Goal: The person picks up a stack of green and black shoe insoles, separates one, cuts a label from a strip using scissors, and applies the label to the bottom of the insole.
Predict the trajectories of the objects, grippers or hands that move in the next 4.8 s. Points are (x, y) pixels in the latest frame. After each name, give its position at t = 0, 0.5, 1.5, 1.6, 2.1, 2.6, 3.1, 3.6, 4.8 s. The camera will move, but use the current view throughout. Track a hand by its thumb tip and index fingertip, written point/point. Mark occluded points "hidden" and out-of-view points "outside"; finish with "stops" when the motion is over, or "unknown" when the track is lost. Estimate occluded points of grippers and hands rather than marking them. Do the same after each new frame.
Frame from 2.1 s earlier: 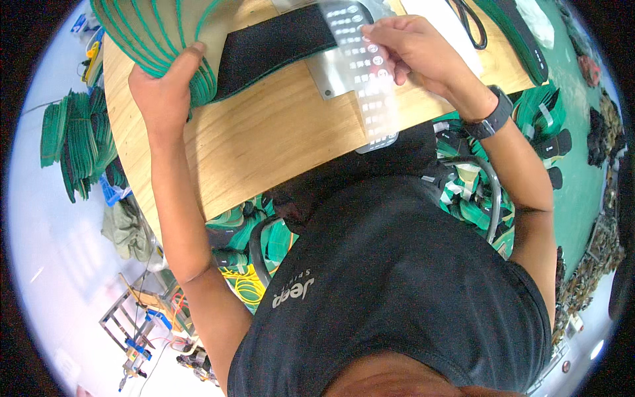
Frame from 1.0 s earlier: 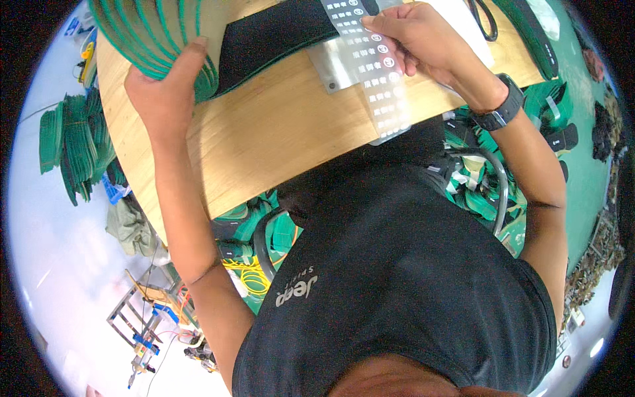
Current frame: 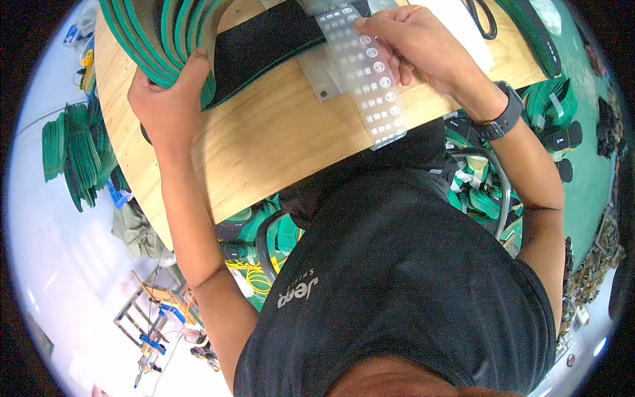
stack of green and black insoles: (184, 55) (178, 57) (243, 35) (245, 39) (172, 50) (168, 55) (179, 51) stops
clear strip of printed labels: (370, 74) (368, 78) (385, 70) (386, 68) (367, 75) (363, 69) (366, 73) (362, 70) (378, 63)
left hand: (200, 49)/(182, 45) (194, 51)/(177, 50) (248, 67)/(224, 9) (246, 66)/(223, 2) (184, 54)/(172, 46) (180, 55)/(169, 50) (184, 55)/(169, 48) (184, 53)/(171, 49) (189, 69)/(169, 49)
right hand: (362, 23)/(377, 52) (358, 27)/(374, 52) (397, 20)/(403, 45) (397, 17)/(401, 42) (356, 26)/(375, 54) (353, 29)/(371, 52) (352, 27)/(367, 54) (355, 20)/(377, 58) (369, 13)/(372, 27)

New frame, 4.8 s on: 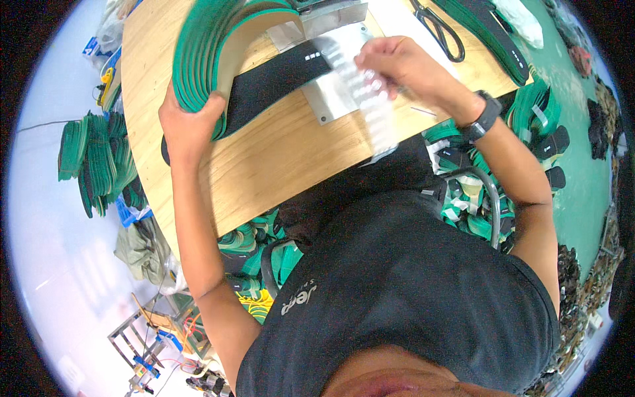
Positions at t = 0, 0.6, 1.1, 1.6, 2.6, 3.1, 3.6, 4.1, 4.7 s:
stack of green and black insoles: (210, 74) (232, 114) (180, 108) (175, 96) (193, 150) (175, 161) (182, 168) (210, 386) (248, 389)
second stack of green and black insoles: (488, 35) (488, 35) (496, 31) (579, 80) (212, 190) (202, 190) (209, 193) (270, 371) (299, 367)
yellow rubber band: hidden hidden hidden hidden hidden hidden (195, 126) (223, 292) (303, 266)
left hand: (217, 94)/(201, 75) (215, 137)/(210, 100) (178, 141)/(148, 109) (148, 170)/(124, 136) (171, 257)/(114, 201) (199, 213)/(123, 182) (197, 210)/(143, 179) (195, 218)/(206, 203) (308, 212)/(304, 211)
right hand: (357, 54)/(361, 65) outside (484, 34)/(492, 36) unknown

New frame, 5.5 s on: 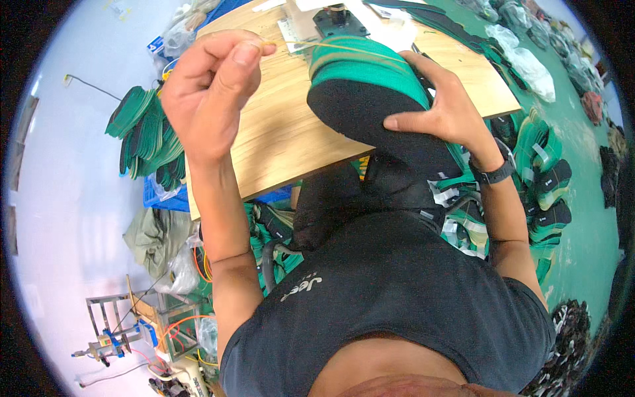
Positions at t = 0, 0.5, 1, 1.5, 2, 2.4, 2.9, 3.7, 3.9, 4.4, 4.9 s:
stack of green and black insoles: (372, 62) (375, 86) (343, 99) (238, 154) (199, 254) hidden hidden hidden hidden hidden hidden
stack of black-topped green insoles: hidden hidden hidden hidden hidden hidden (127, 120) (139, 118) (227, 130) (232, 154) (247, 145)
banded stack of tan and green insoles: hidden hidden hidden hidden hidden hidden hidden hidden (217, 110) (214, 166) (222, 164)
yellow rubber band: (332, 46) (405, 113) (335, 70) (212, 194) (180, 240) hidden hidden hidden hidden hidden hidden
left hand: (253, 55)/(262, 54) (375, 185)/(373, 166) (345, 112)/(296, 58) (187, 134)/(154, 106) (176, 246)/(171, 252) (160, 206)/(153, 215) (115, 124)/(109, 134) (129, 95)/(104, 87) (186, 136)/(188, 88) (216, 146)/(199, 134) (227, 140)/(210, 118)
right hand: (393, 121)/(401, 59) (388, 54)/(410, 12) (384, 9)/outside (332, 91)/(318, 65) (317, 149)/(313, 146) (318, 149)/(314, 147) (323, 154)/(315, 151) (319, 150)/(315, 148) (310, 142)/(299, 127) (249, 164)/(256, 137) (234, 149)/(241, 117)

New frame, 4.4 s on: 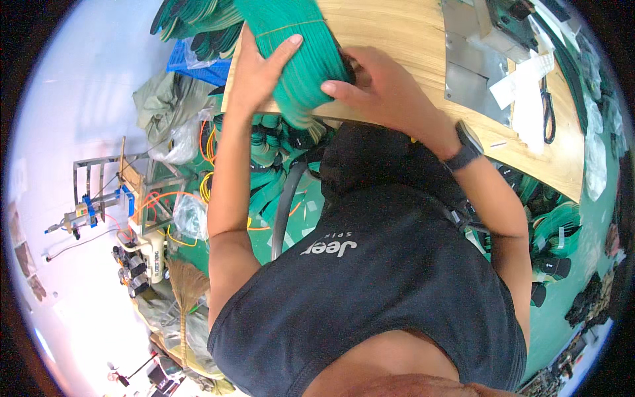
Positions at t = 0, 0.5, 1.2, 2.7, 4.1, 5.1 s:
stack of black-topped green insoles: (313, 55) (339, 55) (369, 3) (430, 102) (433, 76) (431, 82)
banded stack of tan and green insoles: (283, 60) (297, 64) outside outside stops
left hand: (297, 36)/(275, 12) (317, 38)/(302, 1) outside (379, 96)/(428, 65) (377, 70)/(379, 21) (358, 75)/(372, 27)
right hand: (332, 79)/(351, 51) (323, 54)/(347, 20) (384, 42)/(398, 17) (556, 129)/(559, 114) (483, 121)/(500, 84) (480, 127)/(495, 83)

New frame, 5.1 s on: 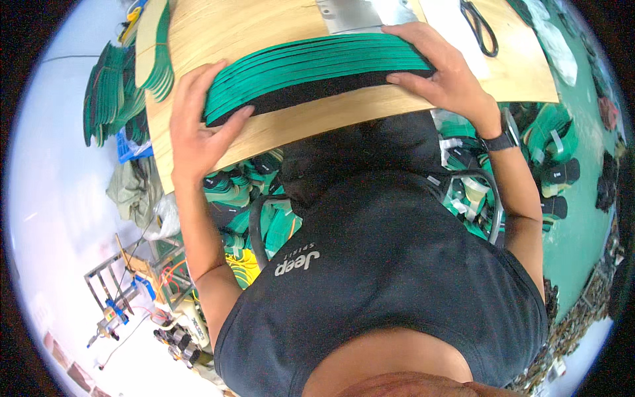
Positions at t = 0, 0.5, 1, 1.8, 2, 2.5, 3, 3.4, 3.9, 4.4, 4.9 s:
stack of black-topped green insoles: (316, 71) (319, 65) (320, 69) (322, 63) (316, 63) (314, 65) (321, 63) (319, 62) (312, 40) (298, 22) (312, 16)
left hand: (246, 108)/(225, 59) (244, 100)/(211, 58) (224, 77)/(210, 51) (251, 133)/(219, 56) (246, 130)/(223, 62) (246, 125)/(225, 56) (246, 118)/(217, 50) (248, 114)/(216, 47) (242, 81)/(213, 22) (240, 58)/(216, 5) (230, 63)/(198, 12)
right hand: (402, 82)/(389, 26) (401, 77)/(398, 19) (397, 44)/(394, 18) (398, 83)/(387, 18) (396, 85)/(384, 23) (398, 88)/(391, 19) (402, 84)/(400, 28) (404, 82)/(411, 24) (398, 38)/(407, 6) (390, 17)/outside (402, 22)/(409, 0)

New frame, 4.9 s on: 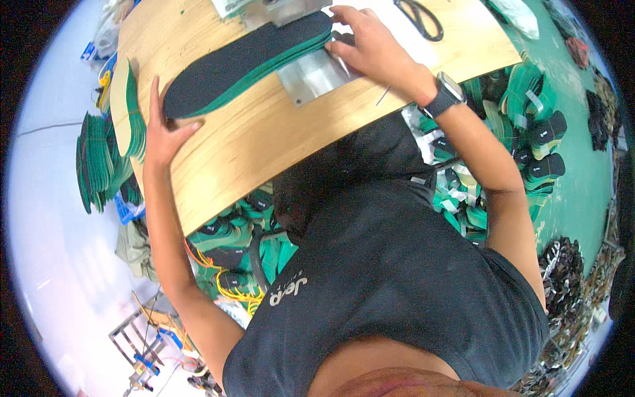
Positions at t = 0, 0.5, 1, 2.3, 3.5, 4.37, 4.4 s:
clear strip of printed labels: hidden (385, 20) (334, 106) (343, 126) (325, 132) stops
black scissors: (420, 19) (420, 19) (420, 19) (478, 83) (388, 161) (379, 155) (382, 156)
left hand: (197, 119)/(158, 77) (193, 125)/(158, 104) (297, 54)/(357, 79) (335, 116)/(339, 103) (330, 104)/(326, 100) (333, 112)/(331, 107) (333, 112)/(330, 108)
right hand: (340, 37)/(341, 13) (384, 10)/(387, 4) (375, 152)/(364, 125) (470, 106)/(452, 62) (412, 216)/(372, 144) (403, 199)/(364, 145) (403, 197)/(368, 147)

